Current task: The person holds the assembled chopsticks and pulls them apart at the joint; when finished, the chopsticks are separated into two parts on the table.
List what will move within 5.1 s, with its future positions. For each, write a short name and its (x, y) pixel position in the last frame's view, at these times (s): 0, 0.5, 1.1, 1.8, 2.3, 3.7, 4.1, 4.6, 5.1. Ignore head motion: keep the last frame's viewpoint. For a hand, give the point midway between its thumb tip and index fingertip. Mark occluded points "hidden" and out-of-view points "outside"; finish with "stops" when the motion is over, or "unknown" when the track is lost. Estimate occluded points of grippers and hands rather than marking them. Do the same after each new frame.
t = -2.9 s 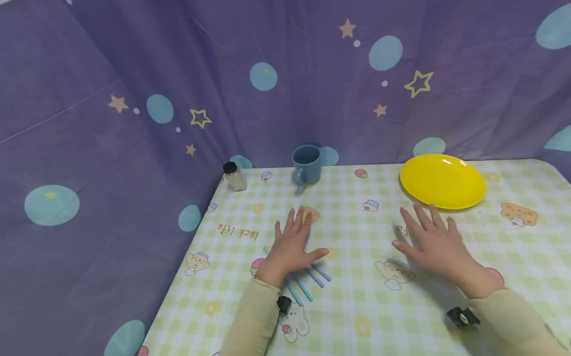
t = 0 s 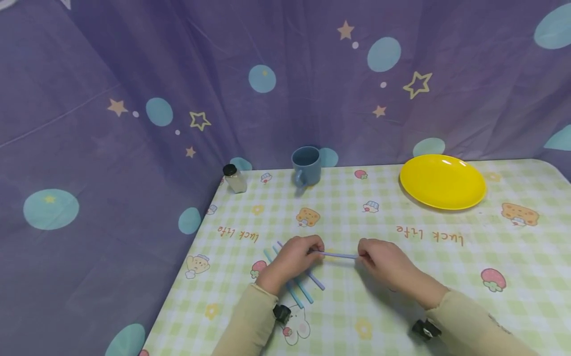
purple chopstick tip half: (327, 254) (343, 257) (352, 258) (357, 259) (358, 255) (364, 232) stops
purple chopstick handle half: (352, 256) (366, 258) (374, 258) (381, 260) (385, 254) (377, 279) (377, 279) (391, 285) (391, 285)
left hand: (318, 254) (341, 259) (359, 260) (362, 261) (357, 257) (354, 235) (355, 236) (335, 231) (313, 247)
right hand: (354, 259) (358, 259) (360, 260) (366, 261) (371, 258) (377, 284) (376, 284) (365, 276) (342, 271)

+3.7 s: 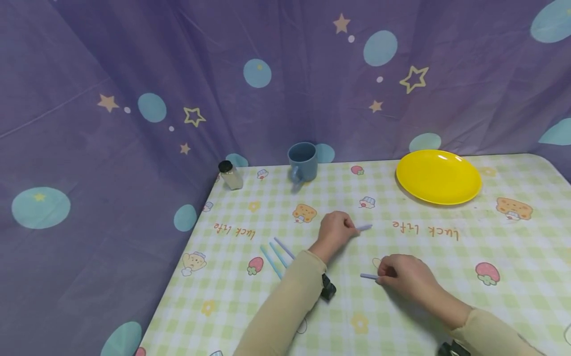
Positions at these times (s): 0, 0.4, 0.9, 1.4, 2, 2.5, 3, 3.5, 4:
purple chopstick tip half: (284, 248) (284, 248) (284, 248) (287, 251) (291, 255) (291, 255) (297, 258) (311, 254) (329, 258)
purple chopstick handle half: (313, 277) (313, 277) (313, 277) (313, 277) (312, 274) (309, 272) (318, 268) (336, 256) (353, 258)
left hand: (350, 232) (351, 232) (332, 227) (310, 244) (285, 255) (286, 256) (290, 256) (301, 254) (322, 257)
right hand: (373, 280) (372, 280) (361, 272) (338, 268) (312, 279) (310, 283) (320, 271) (339, 259) (351, 260)

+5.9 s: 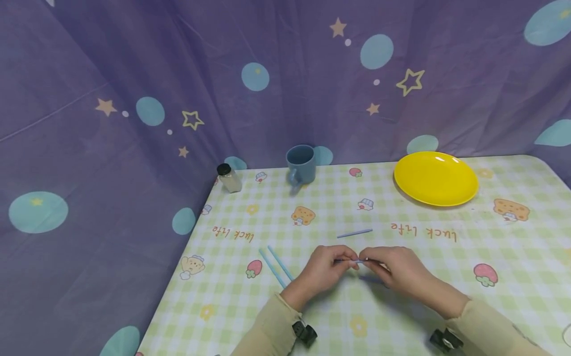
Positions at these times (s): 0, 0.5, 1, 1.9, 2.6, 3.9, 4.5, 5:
purple chopstick tip half: (347, 261) (346, 254) (340, 238) (358, 237) (360, 234) (355, 234) stops
purple chopstick handle half: (371, 262) (372, 250) (379, 251) (365, 270) (366, 271) (375, 275) stops
left hand: (351, 262) (346, 256) (336, 239) (349, 239) (348, 236) (323, 229) (288, 252) (274, 263)
right hand: (355, 263) (359, 253) (373, 251) (368, 273) (369, 275) (357, 269) (318, 282) (299, 296)

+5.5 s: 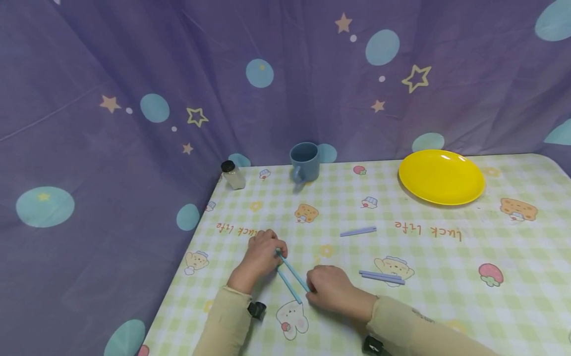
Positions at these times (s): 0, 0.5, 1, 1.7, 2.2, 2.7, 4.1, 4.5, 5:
light blue chopstick tip half: (284, 260) (289, 257) (308, 251) (338, 250) (350, 251) (355, 253) (357, 232) (367, 233) (366, 232)
light blue chopstick handle half: (301, 282) (313, 269) (336, 255) (364, 250) (373, 253) (377, 254) (376, 255) (370, 265) (370, 267)
left hand: (277, 260) (282, 256) (296, 251) (329, 250) (352, 253) (359, 255) (348, 234) (353, 236) (353, 235)
right hand: (304, 294) (320, 276) (342, 257) (369, 252) (366, 255) (364, 255) (375, 260) (372, 268) (372, 270)

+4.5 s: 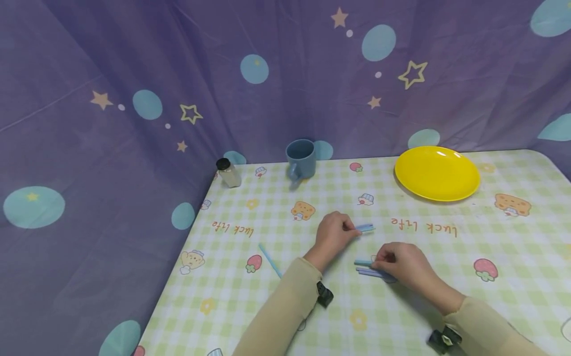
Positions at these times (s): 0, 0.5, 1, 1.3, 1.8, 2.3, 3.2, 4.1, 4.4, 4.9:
light blue chopstick tip half: (269, 258) (269, 258) (269, 258) (269, 258) (269, 258) (269, 258) (272, 266) (279, 266) (286, 264) (304, 263)
light blue chopstick handle half: (290, 290) (290, 290) (290, 290) (290, 290) (290, 290) (290, 290) (293, 288) (302, 272) (313, 263) (334, 255)
left hand: (350, 233) (350, 232) (349, 232) (348, 232) (326, 227) (300, 239) (266, 262) (271, 267) (279, 264) (302, 262)
right hand: (368, 265) (369, 267) (369, 269) (368, 268) (357, 260) (336, 263) (296, 292) (306, 275) (316, 264) (339, 255)

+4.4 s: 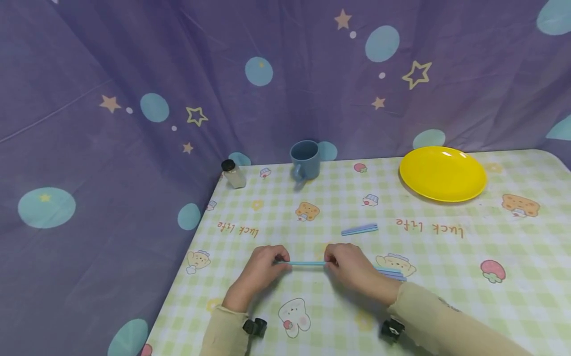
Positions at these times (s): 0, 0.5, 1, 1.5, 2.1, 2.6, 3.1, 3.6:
light blue chopstick tip half: (290, 263) (309, 261) (331, 259) (343, 256) (344, 254) (338, 244) (354, 233) (365, 231)
light blue chopstick handle half: (317, 263) (338, 255) (358, 256) (368, 256) (380, 254) (388, 250) (379, 256) (371, 262)
left hand: (283, 265) (306, 262) (334, 259) (351, 257) (347, 254) (339, 243) (343, 235) (353, 233)
right hand: (320, 264) (343, 256) (353, 259) (354, 258) (367, 256) (378, 252) (375, 257) (369, 263)

